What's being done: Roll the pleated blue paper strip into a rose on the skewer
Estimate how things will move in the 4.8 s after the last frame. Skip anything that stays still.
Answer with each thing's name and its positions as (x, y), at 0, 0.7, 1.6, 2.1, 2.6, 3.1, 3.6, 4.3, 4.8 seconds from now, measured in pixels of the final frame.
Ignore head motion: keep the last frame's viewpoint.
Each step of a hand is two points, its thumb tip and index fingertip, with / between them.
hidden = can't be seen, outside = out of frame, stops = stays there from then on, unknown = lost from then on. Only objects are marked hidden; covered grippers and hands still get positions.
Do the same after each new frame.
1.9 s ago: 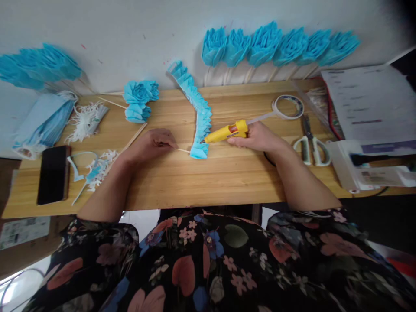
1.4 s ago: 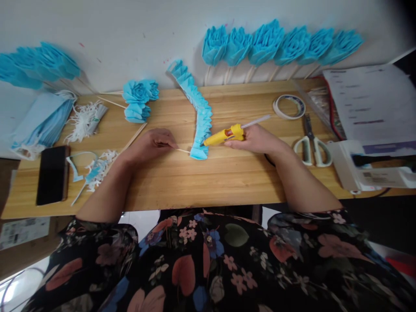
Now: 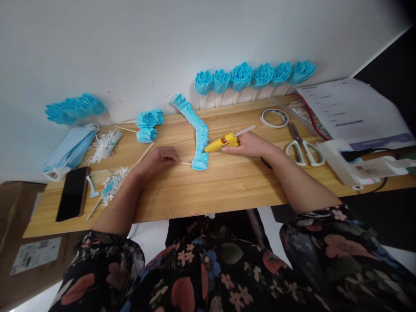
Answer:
right hand: (219, 152)/(229, 149) (218, 152)/(226, 150) (217, 151)/(226, 150) (218, 149)/(221, 147) (216, 151)/(219, 149) (217, 152)/(222, 150) (217, 150)/(222, 149) (216, 150)/(223, 150) (217, 146)/(230, 148)

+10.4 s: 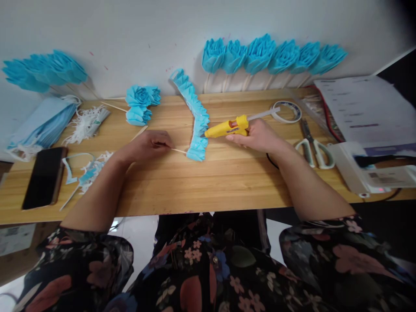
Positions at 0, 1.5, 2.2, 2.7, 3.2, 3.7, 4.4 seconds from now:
yellow hot glue gun: (228, 127) (227, 131) stops
right hand: (221, 139)/(227, 138) (221, 141)/(228, 140) (215, 143)/(218, 140) (219, 144)/(227, 142) (219, 145)/(226, 144) stops

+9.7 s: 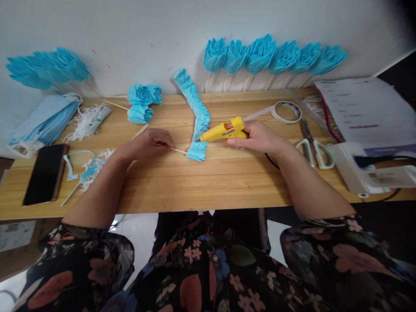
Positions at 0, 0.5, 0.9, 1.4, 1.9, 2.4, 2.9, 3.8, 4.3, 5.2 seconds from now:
yellow hot glue gun: (224, 131) (221, 138) (223, 131) (220, 137) (218, 134) (220, 136) (259, 64) (258, 72) (219, 133) (222, 127)
right hand: (222, 144)/(224, 140) (221, 151)/(219, 146) (222, 145)/(222, 140) (220, 149)/(218, 144) (220, 144)/(225, 141) (221, 146)/(227, 144) (268, 69)/(252, 86) (249, 102)/(246, 92) (222, 140)/(218, 132) (223, 136)/(221, 130)

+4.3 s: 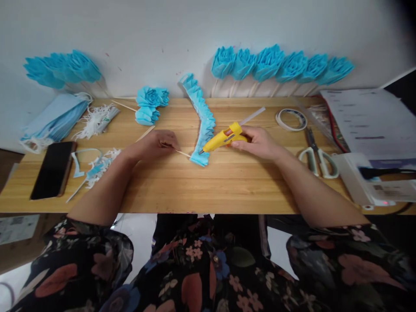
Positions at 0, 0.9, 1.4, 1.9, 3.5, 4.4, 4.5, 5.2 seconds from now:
yellow hot glue gun: (224, 138) (227, 131) (224, 140) (228, 132) (231, 128) (230, 128) (228, 132) (234, 123)
right hand: (227, 144)/(223, 137) (228, 141)/(226, 135) (224, 147)/(229, 145) (227, 141)/(226, 133) (232, 135)/(231, 130) (231, 136)/(230, 133) (229, 138)/(229, 135) (234, 130)/(233, 126)

